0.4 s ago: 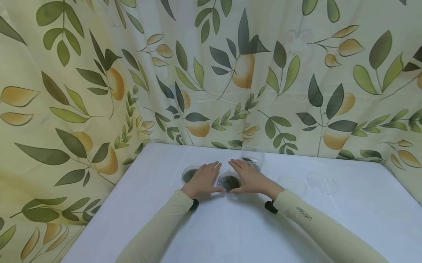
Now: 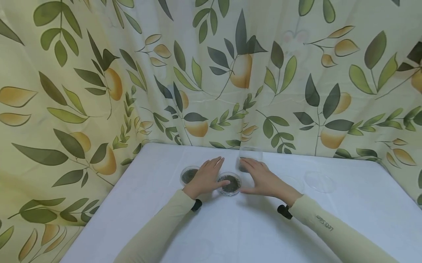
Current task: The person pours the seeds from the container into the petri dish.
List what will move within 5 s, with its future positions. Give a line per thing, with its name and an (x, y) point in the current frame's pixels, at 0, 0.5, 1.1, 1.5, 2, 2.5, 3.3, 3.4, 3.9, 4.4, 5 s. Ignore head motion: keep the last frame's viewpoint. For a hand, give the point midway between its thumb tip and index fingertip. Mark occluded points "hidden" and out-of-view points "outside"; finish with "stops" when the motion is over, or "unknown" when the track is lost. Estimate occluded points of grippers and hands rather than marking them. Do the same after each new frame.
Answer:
left hand: (234, 169) (241, 166) (248, 160) (248, 157) (248, 157) (251, 158) (253, 156) (254, 156) (253, 158) (251, 158) (255, 159)
right hand: (248, 175) (274, 177) (294, 179) (298, 181) (300, 186) stops

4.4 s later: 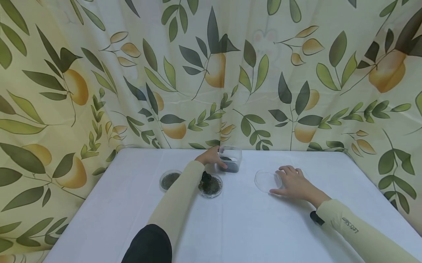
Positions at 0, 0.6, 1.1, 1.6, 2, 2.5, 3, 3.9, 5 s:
clear square seed container: (229, 160) (231, 160) (234, 159) (236, 157) (241, 155) (246, 156) (250, 158) (257, 160) (261, 163)
left hand: (231, 157) (235, 158) (237, 159) (240, 155) (243, 153) (249, 154) (252, 157) (259, 158) (264, 162)

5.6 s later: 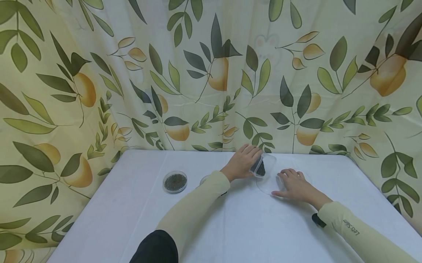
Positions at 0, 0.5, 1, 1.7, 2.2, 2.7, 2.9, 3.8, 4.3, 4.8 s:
left hand: (266, 163) (267, 164) (268, 163) (269, 162) (269, 162) (270, 161) (271, 160) (273, 157) (271, 156) (268, 156)

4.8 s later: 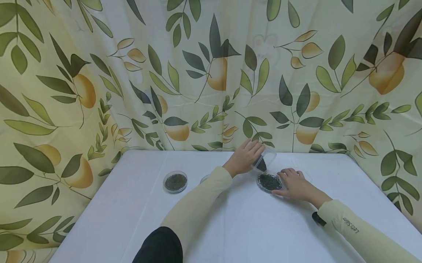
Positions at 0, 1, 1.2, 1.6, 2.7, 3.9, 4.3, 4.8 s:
clear square seed container: (264, 160) (260, 161) (259, 161) (253, 159) (242, 162) (233, 163) stops
left hand: (267, 155) (262, 159) (261, 158) (256, 158) (244, 160) (235, 159) (239, 156) (255, 159)

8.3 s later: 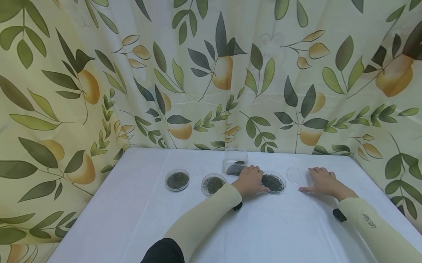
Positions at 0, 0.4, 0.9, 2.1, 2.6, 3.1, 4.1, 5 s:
clear round petri dish lid: (300, 176) (300, 176) (300, 175) (297, 176) (296, 176) (290, 175) (275, 177) (271, 179)
right hand: (310, 180) (309, 179) (310, 179) (306, 177) (305, 176) (299, 175) (282, 177) (277, 179)

